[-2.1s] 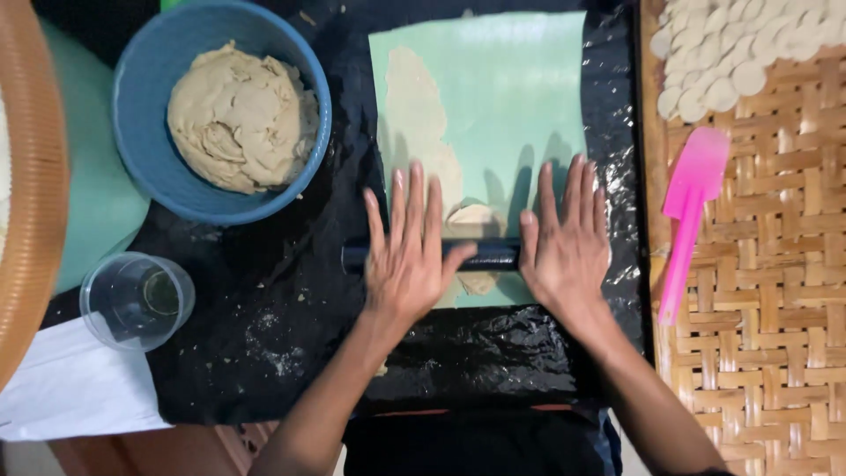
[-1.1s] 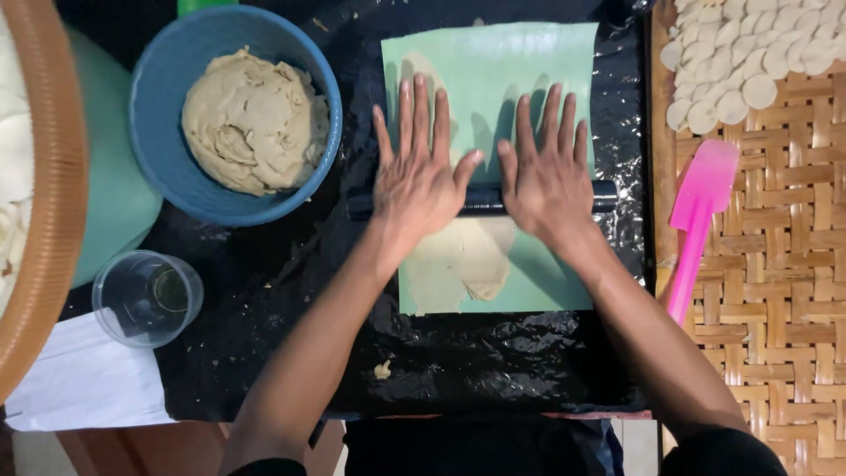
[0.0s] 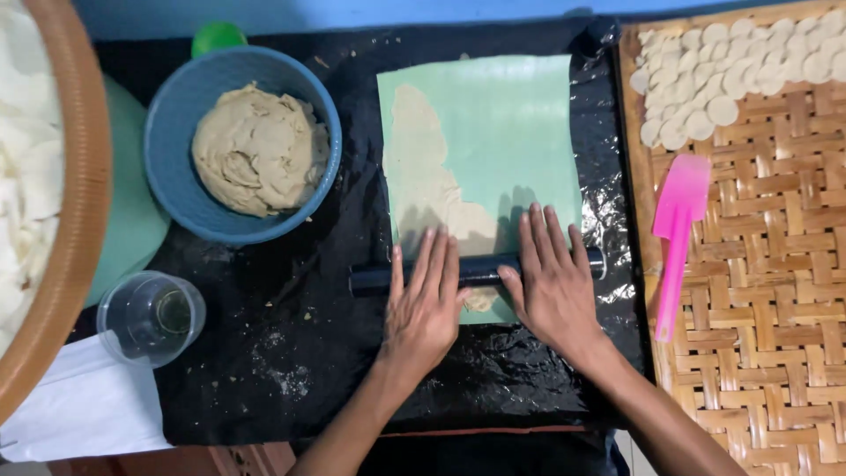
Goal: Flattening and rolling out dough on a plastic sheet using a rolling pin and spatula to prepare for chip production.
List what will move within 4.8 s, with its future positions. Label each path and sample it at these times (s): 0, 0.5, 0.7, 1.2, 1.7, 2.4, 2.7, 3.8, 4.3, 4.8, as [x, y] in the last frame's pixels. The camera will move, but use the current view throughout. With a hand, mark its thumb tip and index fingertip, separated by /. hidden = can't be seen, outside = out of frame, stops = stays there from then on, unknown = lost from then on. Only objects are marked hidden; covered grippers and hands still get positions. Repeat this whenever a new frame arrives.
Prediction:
black rolling pin: [478, 271] [471, 236] [469, 263] [480, 218] [483, 249] [480, 241] [485, 204] [474, 237] [472, 294] [468, 285]
left hand: [470, 291]/[453, 240] [469, 210]/[437, 159] [471, 259]/[435, 209] [482, 180]/[442, 122] [481, 260]/[455, 209] [482, 259]/[450, 205] [489, 172]/[450, 119] [475, 237]/[445, 187] [461, 312]/[443, 259] [465, 289]/[439, 232]
right hand: [502, 265]/[525, 215] [491, 195]/[510, 147] [490, 255]/[508, 203] [489, 205]/[507, 156] [489, 248]/[514, 195] [493, 249]/[511, 196] [494, 162]/[511, 111] [504, 180]/[535, 136] [506, 299]/[541, 250] [510, 226]/[549, 186]

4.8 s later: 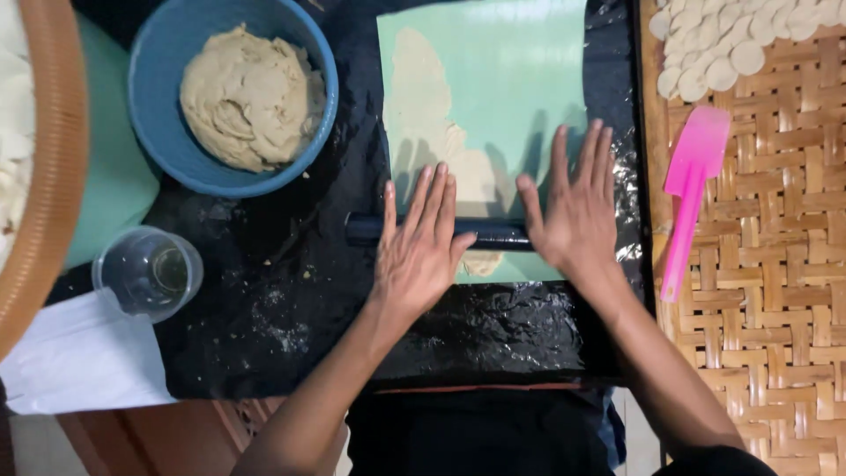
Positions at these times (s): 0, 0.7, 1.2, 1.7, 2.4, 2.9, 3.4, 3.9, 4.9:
black rolling pin: [476, 234] [474, 262] [479, 287] [475, 311] [473, 317] [471, 314] [468, 221] [471, 212] [473, 206]
left hand: [472, 238]/[446, 176] [457, 325]/[444, 261] [447, 316]/[436, 272] [452, 329]/[431, 286] [456, 331]/[435, 292] [455, 334]/[438, 294] [449, 247]/[439, 205] [468, 194]/[429, 135] [467, 185]/[435, 125]
right hand: [524, 169]/[569, 126] [521, 275]/[554, 231] [532, 326]/[541, 283] [503, 298]/[506, 285] [503, 236]/[500, 225] [482, 223]/[476, 196] [499, 226]/[516, 193] [495, 185]/[515, 132] [485, 183]/[510, 126]

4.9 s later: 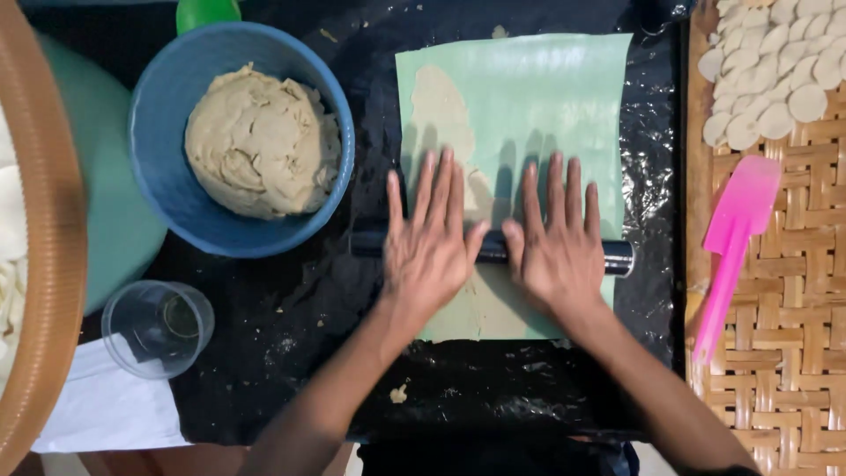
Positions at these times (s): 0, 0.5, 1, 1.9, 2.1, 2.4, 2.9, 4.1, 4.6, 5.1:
black rolling pin: [492, 249] [501, 242] [501, 236] [510, 196] [514, 166] [514, 151] [503, 157] [505, 190] stops
pink spatula: [734, 249] [734, 249] [734, 249] [734, 249] [734, 249] [734, 249] [734, 249] [740, 235] [509, 279] [233, 228]
left hand: [486, 225]/[453, 162] [501, 209]/[465, 133] [494, 232]/[462, 168] [506, 143]/[470, 69] [509, 70]/outside [471, 83]/[479, 46] [428, 147]/[427, 150] [427, 206]/[407, 224] [543, 265]/[534, 244] [297, 206]/[269, 179]
right hand: [505, 223]/[534, 163] [516, 196]/[545, 136] [511, 234]/[537, 182] [516, 156]/[547, 93] [529, 84]/[561, 18] [537, 47]/[556, 1] [526, 68]/[543, 45] [705, 236]/[764, 240] [528, 282]/[514, 267] [434, 181]/[431, 181]

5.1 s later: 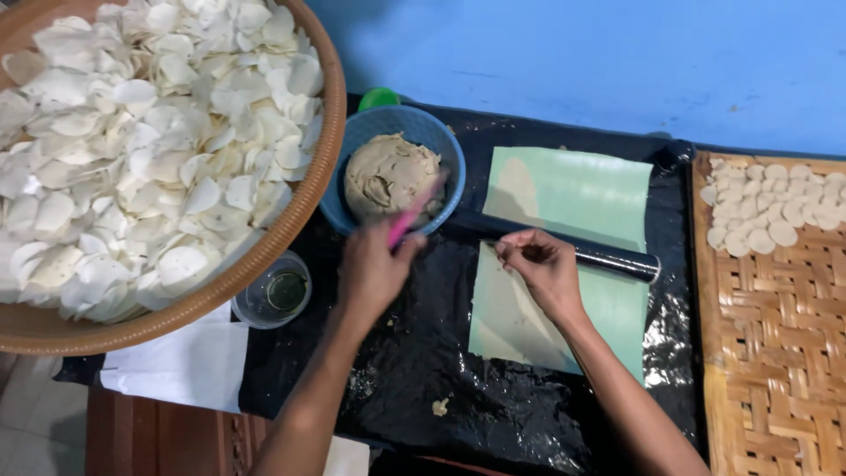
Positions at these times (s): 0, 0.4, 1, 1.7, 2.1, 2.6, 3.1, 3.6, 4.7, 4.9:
pink spatula: [400, 227] [378, 253] [372, 231] [376, 220] [393, 220] [392, 214] [382, 222] [420, 242] [367, 227] [368, 232]
small lump of dough: hidden hidden hidden hidden hidden hidden hidden [483, 200] [581, 334] [562, 315]
left hand: [420, 236]/[406, 217] [378, 254]/[377, 243] [392, 214]/[377, 211] [395, 212]/[393, 217] [421, 200]/[410, 213] [426, 199]/[410, 206] [412, 201]/[397, 214] [440, 234]/[431, 231] [411, 241]/[399, 204] [511, 239]/[516, 204]
right hand: [504, 247]/[502, 247] [495, 229]/[497, 226] [476, 212]/[478, 215] [450, 209]/[454, 179] [448, 217]/[453, 184] [446, 218]/[449, 195] [448, 219]/[452, 185] [504, 216]/[510, 200] [616, 374]/[577, 338] [614, 375]/[599, 335]

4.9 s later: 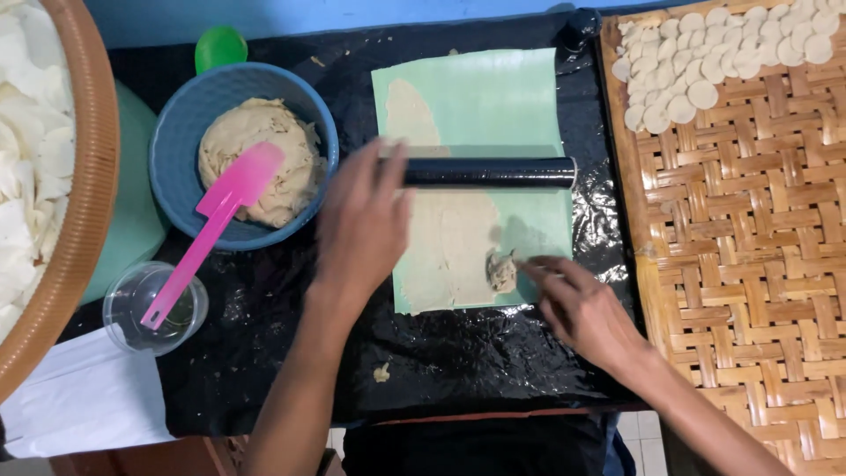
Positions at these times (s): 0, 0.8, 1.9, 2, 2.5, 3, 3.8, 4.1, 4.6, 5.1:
black rolling pin: [456, 173] [482, 147] [461, 266] [465, 261] [469, 240] [490, 214] [468, 217] [466, 244] [468, 240] [472, 221]
light green plastic sheet: [475, 182] [475, 182] [475, 182] [475, 182] [450, 169] [450, 175] [450, 175] [450, 175] [450, 175] [435, 158]
left hand: [398, 187]/[391, 144] [447, 193]/[437, 148] [479, 284]/[460, 233] [486, 273]/[460, 221] [480, 179]/[444, 126] [457, 242]/[446, 207] [444, 255]/[425, 214] [463, 267]/[455, 227] [474, 247]/[450, 196] [475, 208]/[447, 153]
right hand: [544, 301]/[521, 265] [505, 305]/[523, 254] [516, 252]/[533, 205] [517, 242]/[531, 197] [531, 157]/[555, 122] [547, 233]/[548, 221] [533, 261]/[511, 227] [540, 235]/[538, 209] [517, 222]/[525, 180] [514, 188]/[532, 146]

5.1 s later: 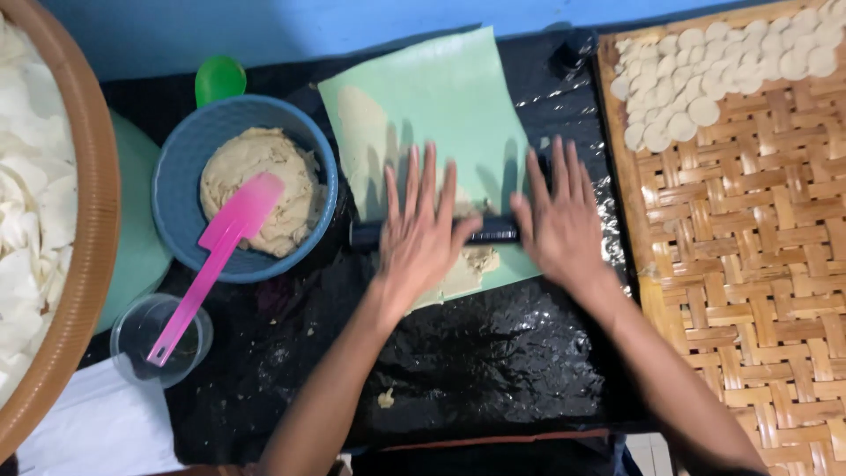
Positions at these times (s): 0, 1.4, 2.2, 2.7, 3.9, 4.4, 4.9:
black rolling pin: [472, 231] [455, 236] [459, 259] [459, 218] [453, 259] [461, 287] [472, 319]
light green plastic sheet: [434, 168] [427, 153] [416, 175] stops
left hand: [475, 218]/[446, 162] [455, 223]/[426, 177] [457, 299]/[434, 249] [424, 193]/[390, 148] [412, 235]/[385, 187] [432, 310]/[405, 263] [421, 351]/[424, 319]
right hand: [515, 197]/[534, 153] [488, 200]/[501, 150] [507, 281]/[521, 231] [491, 176]/[515, 126] [489, 226]/[517, 176] [509, 297]/[528, 251] [530, 344]/[540, 307]

